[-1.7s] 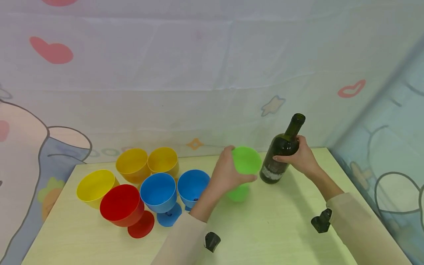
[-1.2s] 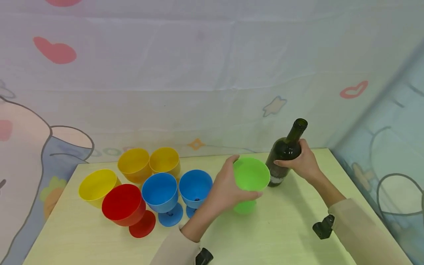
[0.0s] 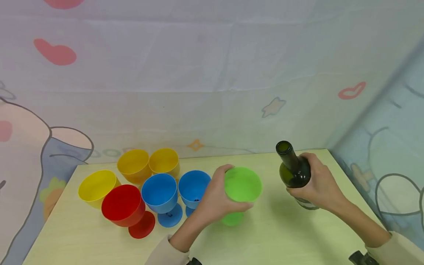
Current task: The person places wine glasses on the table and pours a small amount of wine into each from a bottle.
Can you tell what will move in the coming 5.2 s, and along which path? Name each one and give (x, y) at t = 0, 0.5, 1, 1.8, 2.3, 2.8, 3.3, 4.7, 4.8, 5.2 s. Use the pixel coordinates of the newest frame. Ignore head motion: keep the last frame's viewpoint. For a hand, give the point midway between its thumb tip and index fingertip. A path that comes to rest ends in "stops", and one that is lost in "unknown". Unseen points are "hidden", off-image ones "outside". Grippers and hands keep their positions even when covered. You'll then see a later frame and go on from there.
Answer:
dark green wine bottle: (296, 176) (296, 178) (307, 180) (316, 175) (319, 172) (321, 170) (325, 168) stops
right hand: (287, 170) (289, 175) (290, 176) (291, 173) (292, 170) (293, 168) (295, 167) stops

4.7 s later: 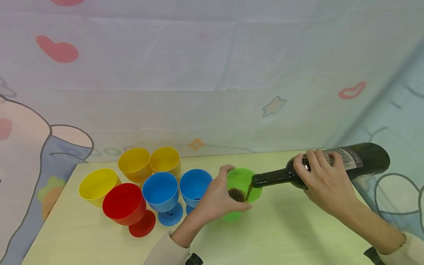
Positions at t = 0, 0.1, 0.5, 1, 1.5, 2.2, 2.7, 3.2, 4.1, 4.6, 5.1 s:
green plastic goblet: (241, 194) (241, 194) (241, 194) (242, 194) (241, 191) (240, 186) (248, 189) stops
dark green wine bottle: (326, 166) (326, 166) (326, 166) (327, 166) (321, 171) (302, 174) (300, 174) (299, 172) (309, 176) (312, 177) (313, 177)
left hand: (239, 181) (239, 181) (239, 181) (240, 181) (239, 179) (240, 171) (246, 174) (247, 174) (203, 171) (198, 176) (198, 179)
right hand: (297, 165) (297, 165) (296, 164) (296, 164) (295, 169) (290, 171) (289, 166) (291, 163) (303, 166) (307, 167) (308, 168)

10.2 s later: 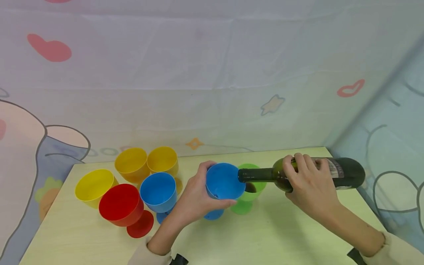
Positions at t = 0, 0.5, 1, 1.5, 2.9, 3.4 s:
dark green wine bottle: (308, 174) (309, 172) (310, 172) (312, 170) (315, 167) (315, 168)
right hand: (281, 172) (283, 170) (282, 168) (282, 166) (282, 162) (282, 162)

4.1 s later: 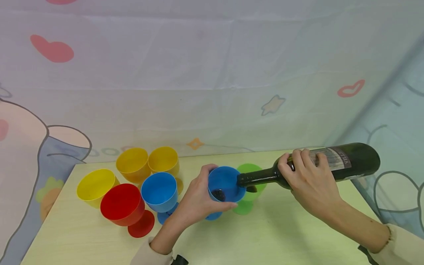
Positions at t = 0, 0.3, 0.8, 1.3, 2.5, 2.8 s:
dark green wine bottle: (315, 166) (315, 166) (315, 166) (315, 166) (310, 170) (306, 173)
right hand: (283, 161) (283, 162) (282, 163) (283, 163) (281, 167) (281, 170)

